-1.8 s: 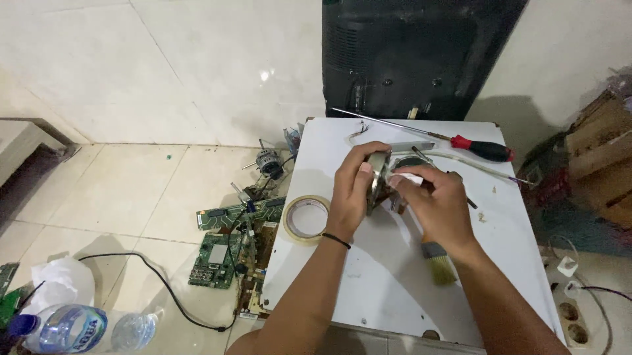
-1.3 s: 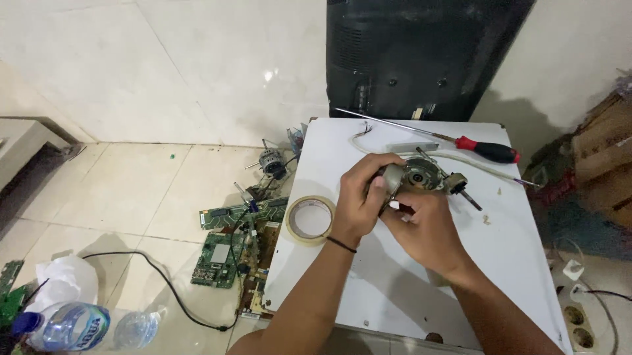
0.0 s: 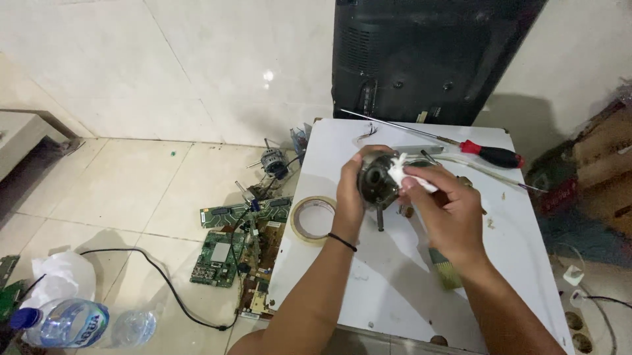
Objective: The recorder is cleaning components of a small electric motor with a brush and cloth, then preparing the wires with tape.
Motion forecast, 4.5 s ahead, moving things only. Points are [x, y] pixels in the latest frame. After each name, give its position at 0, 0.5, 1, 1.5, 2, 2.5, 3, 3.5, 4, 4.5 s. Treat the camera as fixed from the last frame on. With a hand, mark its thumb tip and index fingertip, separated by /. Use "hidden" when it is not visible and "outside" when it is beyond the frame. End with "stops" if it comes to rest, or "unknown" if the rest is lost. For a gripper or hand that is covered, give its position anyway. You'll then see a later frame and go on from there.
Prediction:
round metal motor end cover with a protruding rod: [377, 178] [391, 181] [373, 172] [390, 171] [372, 163] [369, 154] [352, 173] [386, 151] stops
small white cleaning cloth: [405, 175] [413, 168] [422, 161] [433, 173] [398, 216] [403, 204] hidden hidden hidden hidden
left hand: [352, 154]/[385, 151] [377, 160]/[403, 164] [353, 152]/[384, 146] [401, 170]/[401, 147] [335, 148]/[363, 141] [305, 151]/[316, 123] [310, 150]/[319, 121] [387, 163]/[379, 135] [387, 170]/[383, 142] [393, 169]/[371, 131]
right hand: [407, 185]/[403, 170] [389, 206]/[378, 200] [424, 171]/[428, 162] [441, 173]/[431, 163] [393, 194]/[374, 209] [377, 206]/[374, 210] [386, 199]/[375, 199] [413, 177]/[397, 196] [408, 182]/[394, 195] [412, 180]/[400, 189]

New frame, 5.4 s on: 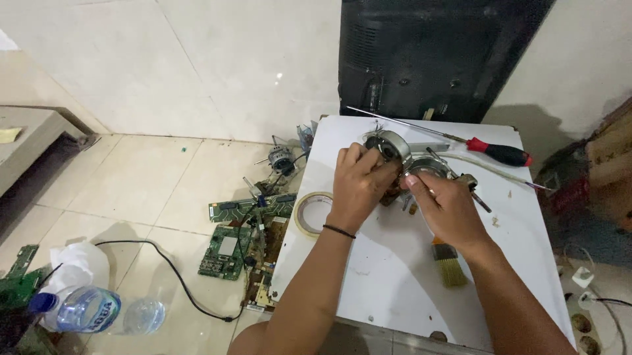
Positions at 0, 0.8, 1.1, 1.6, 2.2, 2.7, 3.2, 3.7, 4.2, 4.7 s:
round metal motor end cover with a protruding rod: [389, 148] [402, 145] [411, 136] [449, 124] [464, 124] [433, 129] [390, 156] [382, 147] [372, 162] [382, 176]
small white cleaning cloth: hidden hidden hidden [441, 182] [425, 184] hidden hidden hidden hidden hidden
orange-handled paintbrush: [442, 246] [442, 246] [442, 246] [442, 246] [442, 246] [442, 246] [442, 246] [442, 246] [449, 206] [444, 159]
left hand: [395, 175]/[399, 164] [383, 158]/[376, 155] [382, 154]/[380, 146] [427, 185]/[430, 171] [411, 185]/[416, 172] [192, 331]/[191, 329] [250, 255]/[244, 230] [398, 142]/[388, 115] [336, 141]/[379, 135] [355, 157]/[394, 153]
right hand: [409, 179]/[417, 196] [425, 168]/[413, 185] [437, 162]/[420, 181] [454, 156]/[437, 166] [457, 160]/[433, 164] [425, 163]/[414, 173] [410, 180]/[411, 176] [424, 178]/[422, 173] [434, 203]/[444, 184] [445, 163]/[450, 150]

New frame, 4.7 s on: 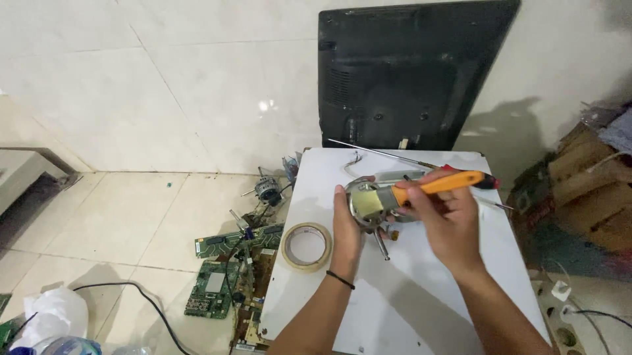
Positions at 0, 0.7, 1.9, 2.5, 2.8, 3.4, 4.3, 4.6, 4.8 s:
round metal motor end cover with a protruding rod: [365, 204] [367, 206] [363, 199] [375, 206] [375, 195] [374, 208] [372, 213] stops
orange-handled paintbrush: [417, 190] [449, 196] [441, 205] [403, 227] [420, 216] [428, 210] [434, 206] [425, 209] [432, 206]
left hand: [339, 187]/[375, 182] [338, 187]/[374, 184] [364, 201]/[360, 169] [361, 195]/[363, 186] [355, 194]/[365, 169] [354, 189]/[366, 177] [353, 189]/[375, 188] [350, 187]/[377, 189] [348, 186]/[375, 188]
right hand: [419, 192]/[424, 179] [441, 197]/[443, 190] [449, 200]/[438, 195] [396, 227]/[391, 212] [418, 222]/[409, 214] [418, 210]/[408, 203] [423, 209]/[412, 202] [414, 214]/[402, 209] [421, 210]/[409, 204]

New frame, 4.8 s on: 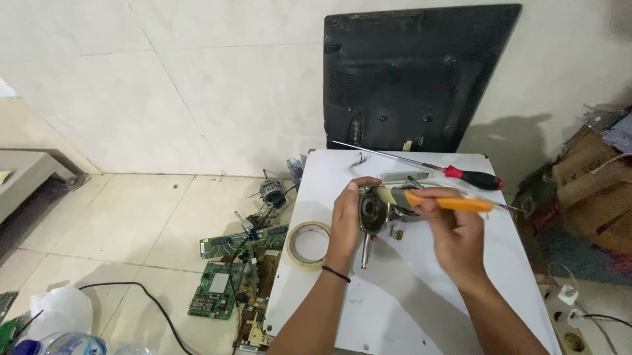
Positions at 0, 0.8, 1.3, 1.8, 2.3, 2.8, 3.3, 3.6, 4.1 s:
orange-handled paintbrush: [433, 201] [420, 207] [433, 201] [416, 213] [413, 213] [413, 214] [409, 216] [413, 221] [407, 217]
right hand: [423, 206]/[411, 201] [413, 211]/[407, 202] [424, 205]/[416, 198] [414, 214]/[403, 208] [412, 213]/[403, 209] [412, 213]/[401, 209] [407, 216]/[396, 215] [418, 215]/[407, 210] [409, 214]/[401, 210]

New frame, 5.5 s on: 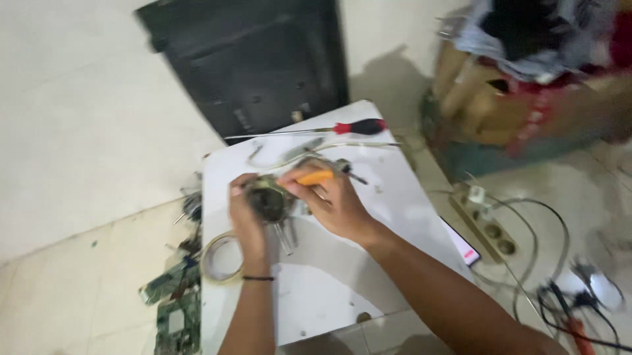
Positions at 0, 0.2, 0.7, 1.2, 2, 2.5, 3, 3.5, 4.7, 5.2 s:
round metal motor end cover with a protruding rod: [268, 201] [266, 199] [264, 199] [267, 190] [277, 191] [275, 192] [270, 189] [265, 192] [280, 197] [282, 195]
orange-handled paintbrush: [300, 181] [292, 192] [311, 169] [319, 167] [339, 145] [343, 138] [351, 141] [331, 163] [315, 172] [306, 189]
left hand: [234, 189]/[253, 179] [228, 189]/[251, 178] [234, 182]/[261, 175] [243, 177]/[261, 166] [302, 208]/[267, 172] [302, 209]/[266, 170] [303, 208]/[259, 168] [292, 198]/[263, 168] [246, 179]/[278, 176] [249, 178]/[280, 179]
right hand: [292, 187]/[281, 183] [282, 201]/[275, 196] [306, 173]/[299, 171] [321, 162]/[312, 164] [336, 144]/[329, 146] [341, 138]/[333, 138] [355, 136]/[347, 144] [341, 142]/[331, 149] [305, 177]/[299, 172] [303, 185]/[295, 183]

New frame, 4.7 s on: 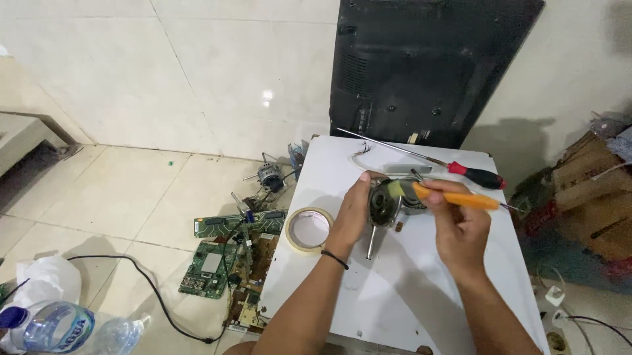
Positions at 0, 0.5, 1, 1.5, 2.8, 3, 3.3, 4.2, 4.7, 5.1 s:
round metal motor end cover with a protruding rod: [383, 203] [383, 203] [377, 199] [377, 195] [384, 204] [382, 200] [380, 202] [384, 190] [400, 188] [408, 179]
orange-handled paintbrush: [440, 196] [426, 208] [436, 205] [470, 186] [440, 196] [422, 208] [432, 204] [434, 206] [444, 206] [448, 203]
left hand: [363, 175]/[387, 184] [364, 175]/[385, 187] [358, 172]/[383, 184] [357, 172]/[384, 178] [369, 178]/[391, 185] [364, 178]/[388, 188] [365, 177]/[388, 187] [380, 181]/[375, 162] [394, 197]/[384, 163] [393, 198]/[386, 169]
right hand: [429, 196]/[421, 190] [428, 204]/[415, 198] [439, 197]/[426, 194] [473, 181]/[457, 181] [433, 195]/[421, 192] [428, 203]/[415, 199] [432, 199]/[421, 195] [416, 200]/[413, 188] [424, 196]/[417, 191] [430, 191]/[419, 187]

